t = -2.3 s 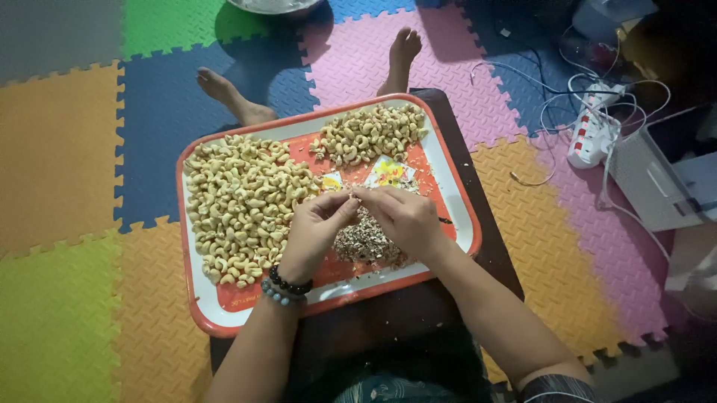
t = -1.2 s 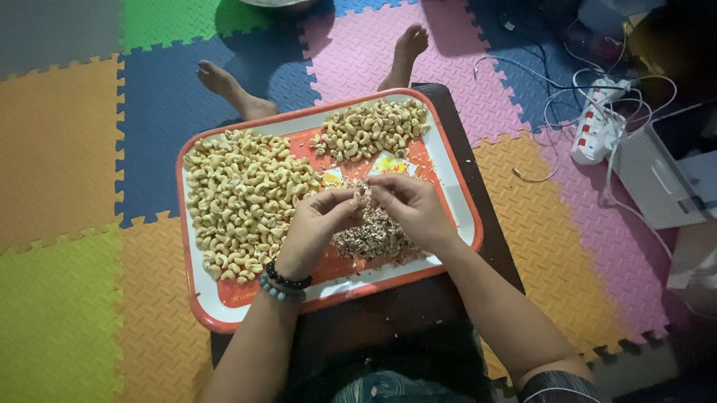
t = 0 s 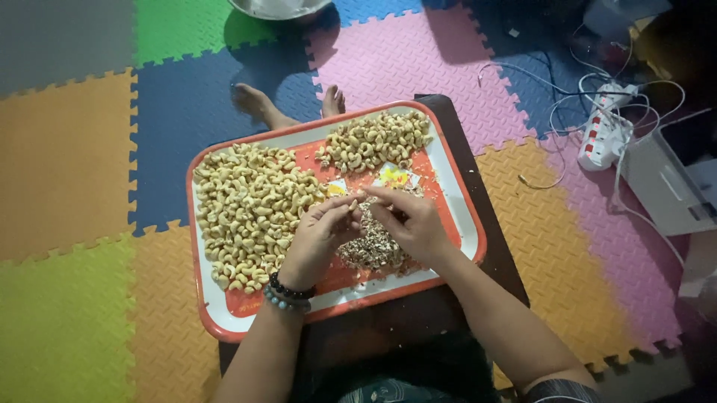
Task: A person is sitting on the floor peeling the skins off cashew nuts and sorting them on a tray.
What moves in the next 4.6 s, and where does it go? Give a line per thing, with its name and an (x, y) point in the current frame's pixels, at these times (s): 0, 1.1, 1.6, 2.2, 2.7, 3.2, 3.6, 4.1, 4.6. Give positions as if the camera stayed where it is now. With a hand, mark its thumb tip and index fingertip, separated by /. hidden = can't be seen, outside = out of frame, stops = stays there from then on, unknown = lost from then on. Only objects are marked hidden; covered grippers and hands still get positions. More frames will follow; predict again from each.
small dark-handled peeling knife: (398, 214) (404, 213) (404, 212) (397, 212) (426, 235) (398, 212) (391, 218) (391, 229) (389, 229)
cashew nut: hidden hidden hidden hidden hidden (343, 195) (355, 204) (355, 213) (355, 214)
left hand: (347, 205)/(361, 196) (290, 154)/(293, 155) (319, 166)/(314, 172) (314, 166)/(314, 171) (326, 184)/(328, 179) (337, 197)/(341, 191) (351, 211)/(352, 205) (357, 224)/(357, 215) (358, 222)/(356, 218)
right hand: (373, 205)/(365, 186) (381, 197)/(371, 192) (380, 200)/(372, 191) (375, 202)/(366, 192) (358, 214)/(344, 205) (378, 205)/(368, 185) (369, 212)/(360, 197) (366, 220)/(357, 206) (365, 219)/(356, 207)

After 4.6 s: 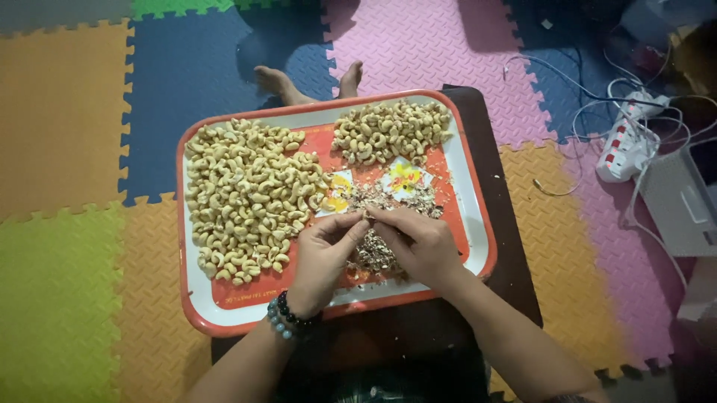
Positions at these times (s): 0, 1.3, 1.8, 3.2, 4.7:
small dark-handled peeling knife: (403, 236) (399, 229) (457, 250) (407, 233) (468, 251)
left hand: (369, 224)/(367, 218) (360, 215)/(361, 207) (363, 215)/(362, 208) (360, 215)/(367, 205) (320, 175)/(310, 173)
right hand: (379, 223)/(370, 210) (375, 223)/(367, 205) (379, 216)/(367, 205) (382, 216)/(370, 204) (391, 205)/(378, 193)

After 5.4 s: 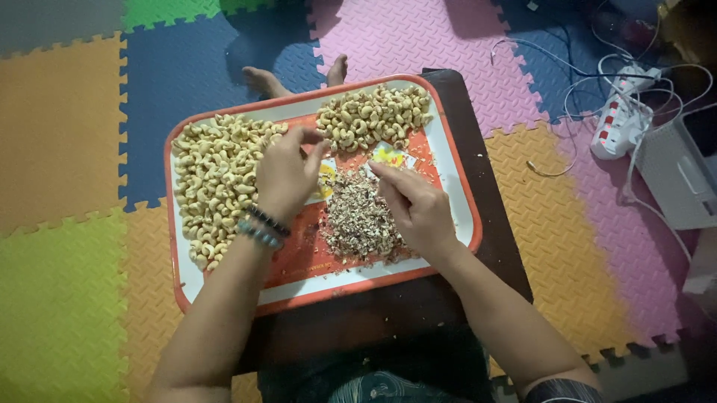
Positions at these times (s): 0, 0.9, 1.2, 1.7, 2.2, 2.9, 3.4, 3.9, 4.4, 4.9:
small dark-handled peeling knife: (404, 199) (382, 219) (381, 215) stops
cashew nut: (329, 142) (341, 198) stops
left hand: (323, 145)/(321, 141) (345, 202)/(341, 197) (343, 204)/(339, 199) (345, 206)/(339, 203) (343, 203)/(339, 200) (342, 207)/(339, 203) (340, 204)/(339, 196) (335, 202)/(341, 198) stops
right hand: (383, 179)/(369, 162) (356, 205)/(343, 196) stops

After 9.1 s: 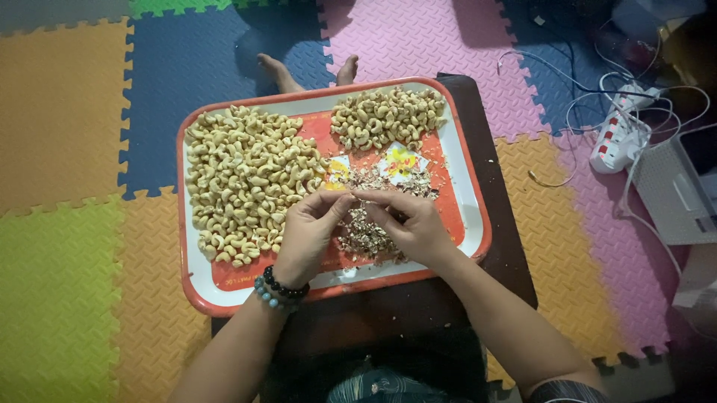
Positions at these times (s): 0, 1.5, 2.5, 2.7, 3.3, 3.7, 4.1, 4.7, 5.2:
small dark-handled peeling knife: (395, 214) (395, 224) (450, 229) (397, 217) (400, 216) (398, 214) (397, 218) (449, 229) (396, 216)
left hand: (350, 197)/(353, 196) (356, 214)/(353, 204) (357, 212)/(356, 200) (357, 211)/(357, 197) (359, 209)/(361, 197) (354, 205)/(351, 191) stops

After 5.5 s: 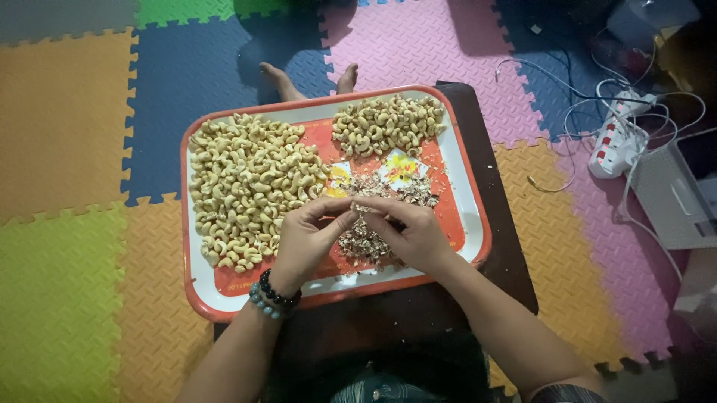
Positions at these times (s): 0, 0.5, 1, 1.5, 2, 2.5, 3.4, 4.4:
small dark-handled peeling knife: (394, 223) (397, 222) (449, 235) (396, 226) (414, 208) (431, 197) (406, 206) (399, 217)
cashew nut: hidden hidden hidden hidden hidden hidden (364, 182) (360, 199)
left hand: (355, 216)/(352, 203) (357, 214)/(355, 202) (357, 215)/(357, 204) (358, 213)/(357, 206) (326, 201)/(328, 195) (301, 172)/(302, 137) (359, 190)/(361, 176) (359, 210)/(358, 191)
right hand: (366, 218)/(356, 200) (371, 207)/(357, 196) (368, 213)/(356, 200) (369, 209)/(359, 198) (389, 198)/(377, 189) (410, 185)/(400, 169) (381, 202)/(373, 181) (372, 210)/(366, 189)

